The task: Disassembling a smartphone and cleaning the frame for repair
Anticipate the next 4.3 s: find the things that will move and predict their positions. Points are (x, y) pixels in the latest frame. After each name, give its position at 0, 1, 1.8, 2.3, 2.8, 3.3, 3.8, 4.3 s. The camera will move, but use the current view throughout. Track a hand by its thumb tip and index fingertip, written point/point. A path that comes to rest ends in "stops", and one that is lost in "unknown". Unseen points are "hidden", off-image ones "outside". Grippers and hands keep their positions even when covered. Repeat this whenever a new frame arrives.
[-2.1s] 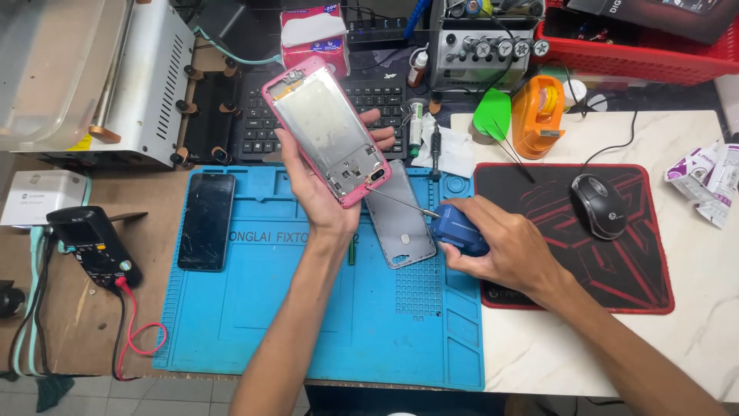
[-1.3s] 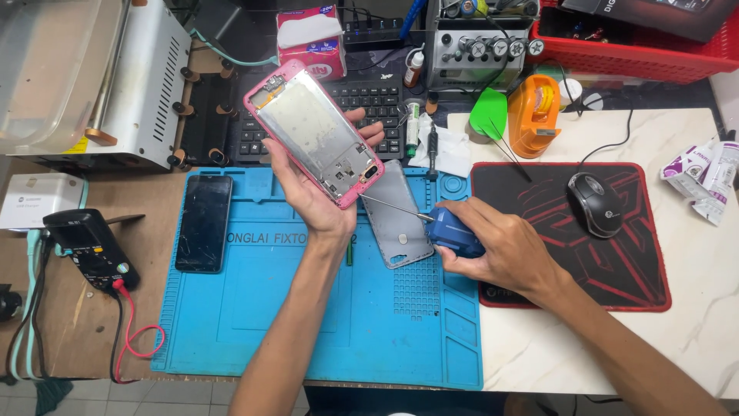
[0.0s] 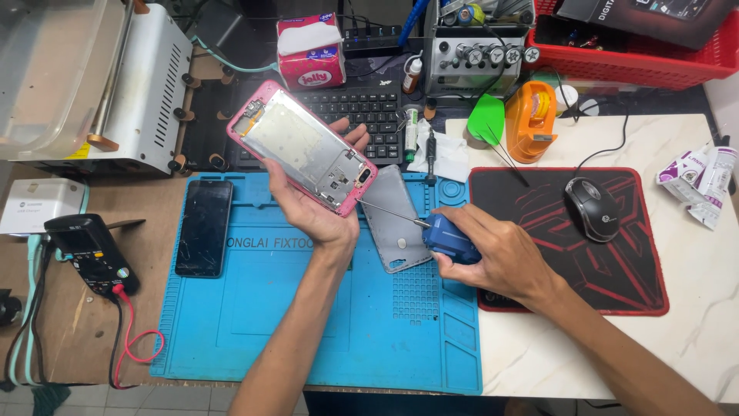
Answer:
pink phone frame: (303, 149) (447, 212) (463, 232) (463, 234) (467, 234) (467, 229) (468, 228) (439, 218)
blue electric glue remover tool: (450, 239) (490, 227) (502, 234) (502, 236) (506, 232) (507, 227) (510, 228) (481, 223)
gray phone back cover: (395, 221) (395, 221) (395, 221) (395, 221) (395, 221) (401, 230) (406, 230) (336, 159)
left hand: (266, 166)/(302, 113) (432, 192)/(434, 161) (404, 190)/(401, 188) (399, 189)/(394, 197) (373, 163)/(370, 164) (406, 224)/(425, 201) (412, 202)/(409, 196) (311, 141)/(316, 113)
right hand: (433, 253)/(432, 214) (490, 211)/(455, 200) (491, 229)/(463, 225) (490, 231)/(462, 228) (495, 222)/(460, 217) (497, 215)/(458, 206) (505, 213)/(465, 210) (489, 196)/(445, 199)

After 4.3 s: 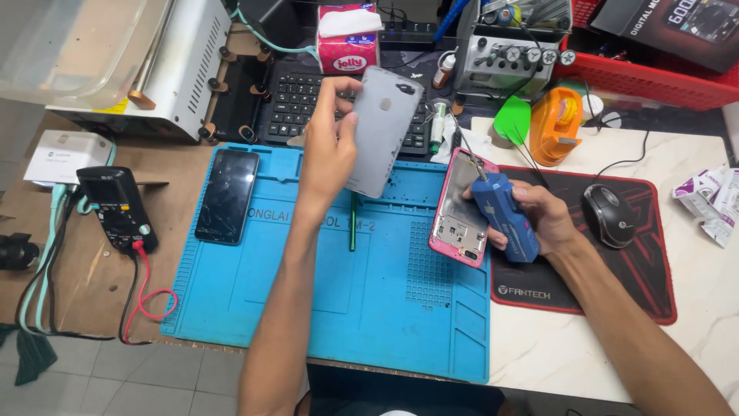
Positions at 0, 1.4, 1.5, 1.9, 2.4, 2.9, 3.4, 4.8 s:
pink phone frame: (463, 208) (457, 195) (459, 196) (388, 126) (369, 110) (381, 113) (378, 113) (377, 124)
blue electric glue remover tool: (505, 216) (495, 212) (499, 213) (511, 194) (499, 204) (493, 211) (493, 211) (487, 230)
gray phone back cover: (381, 131) (319, 158) stops
left hand: (349, 119)/(358, 91) (464, 178)/(458, 160) (484, 197)/(482, 181) (376, 110)/(399, 111) (335, 100)/(385, 96) (346, 104)/(398, 101) (345, 105)/(397, 102) (406, 133)/(391, 100)
right hand: (516, 190)/(469, 191) (509, 191)/(471, 189) (510, 193)/(471, 186) (488, 208)/(496, 166) (478, 221)/(484, 179) (476, 226)/(477, 187) (476, 226)/(476, 189) (468, 218)/(462, 207)

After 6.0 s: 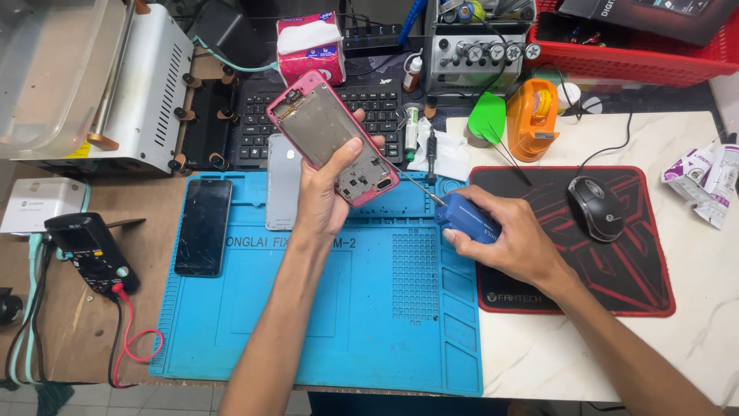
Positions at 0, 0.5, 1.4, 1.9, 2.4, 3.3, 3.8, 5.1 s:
pink phone frame: (333, 139) (330, 141) (330, 142) (323, 140) (341, 147) (349, 149) (350, 150) (364, 155)
left hand: (362, 144)/(346, 111) (359, 142)/(349, 110) (360, 145)/(352, 115) (353, 141)/(343, 112) (374, 156)/(361, 118) (381, 158)/(365, 123) (382, 160)/(368, 125) (398, 163)/(387, 130)

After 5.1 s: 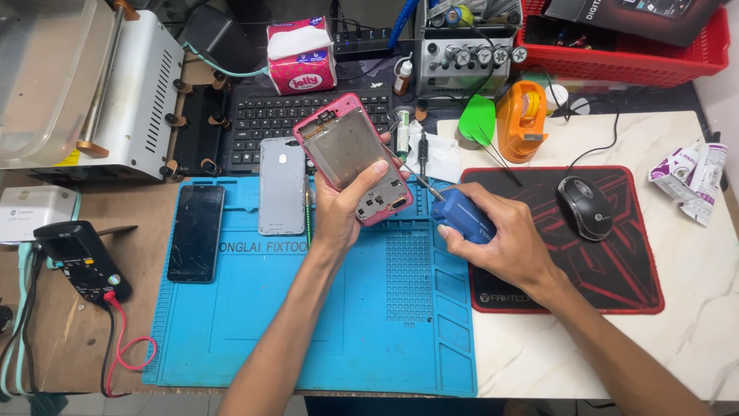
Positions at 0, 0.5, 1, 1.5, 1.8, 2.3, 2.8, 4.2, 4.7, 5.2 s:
pink phone frame: (353, 158) (332, 154) (340, 155) (343, 155) (344, 156) (353, 159) (355, 161) (330, 152) (365, 165) (393, 177)
blue electric glue remover tool: (463, 216) (457, 221) (456, 219) (458, 219) (457, 218) (459, 217) (461, 216) (458, 219) (466, 213) (480, 202)
left hand: (388, 166)/(376, 134) (365, 153)/(346, 124) (366, 153)/(355, 122) (366, 153)/(357, 120) (366, 155)/(358, 121) (376, 162)/(370, 131) (380, 160)/(373, 129) (355, 152)/(344, 119) (388, 168)/(384, 143) (422, 181)/(424, 173)
right hand: (442, 228)/(445, 196) (434, 232)/(440, 201) (433, 230)/(441, 202) (434, 229)/(443, 201) (434, 229)/(444, 200) (435, 228)/(445, 199) (436, 226)/(445, 195) (435, 230)/(442, 196) (445, 224)/(453, 192) (455, 209)/(465, 177)

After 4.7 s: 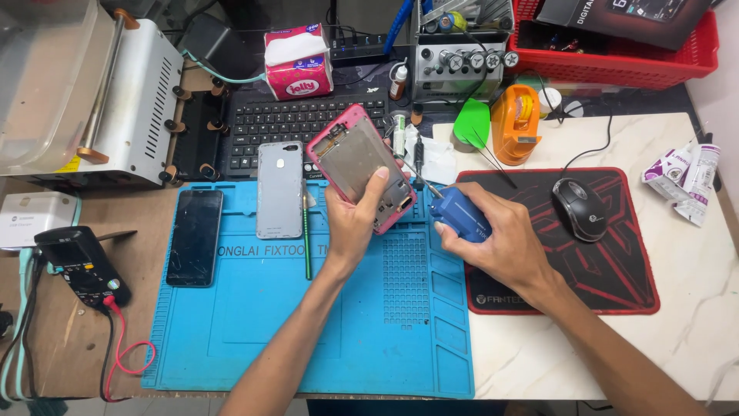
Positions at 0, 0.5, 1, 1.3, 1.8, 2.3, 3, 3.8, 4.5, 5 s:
pink phone frame: (360, 169) (388, 181) (370, 172) (361, 172) (373, 179) (372, 179) (374, 180) (373, 179) (366, 175) (365, 174)
blue electric glue remover tool: (461, 215) (474, 204) (473, 206) (452, 222) (451, 222) (449, 226) (452, 225) (450, 227) (441, 237) (444, 235)
left hand: (382, 172)/(379, 147) (416, 184)/(418, 176) (398, 163)/(394, 156) (320, 144)/(384, 146) (356, 153)/(398, 160) (355, 154)/(396, 161) (357, 156)/(399, 166) (356, 154)/(398, 166) (343, 156)/(387, 153) (343, 155)/(387, 155)
right hand: (439, 226)/(448, 194) (449, 211)/(459, 180) (448, 214)/(458, 179) (432, 231)/(437, 194) (430, 233)/(435, 195) (427, 239)/(431, 201) (428, 238)/(432, 198) (428, 241)/(430, 201) (424, 251)/(421, 214) (426, 248)/(424, 211)

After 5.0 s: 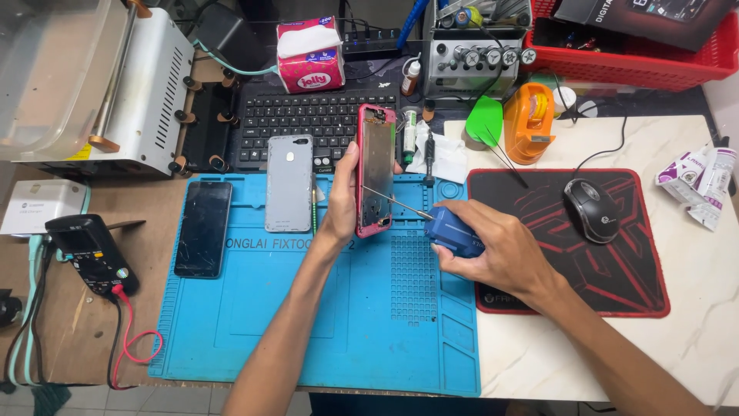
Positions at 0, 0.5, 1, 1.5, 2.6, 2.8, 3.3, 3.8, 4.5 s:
pink phone frame: (376, 170) (376, 171) (376, 172) (373, 169) (369, 165) (368, 166) (367, 165) (366, 164) (361, 162)
left hand: (355, 149)/(399, 151) (354, 148)/(398, 152) (354, 149)/(399, 154) (349, 149)/(394, 156) (338, 145)/(391, 144) (338, 147)/(389, 139) (335, 146)/(386, 138) (335, 147)/(386, 140) (340, 150)/(371, 128)

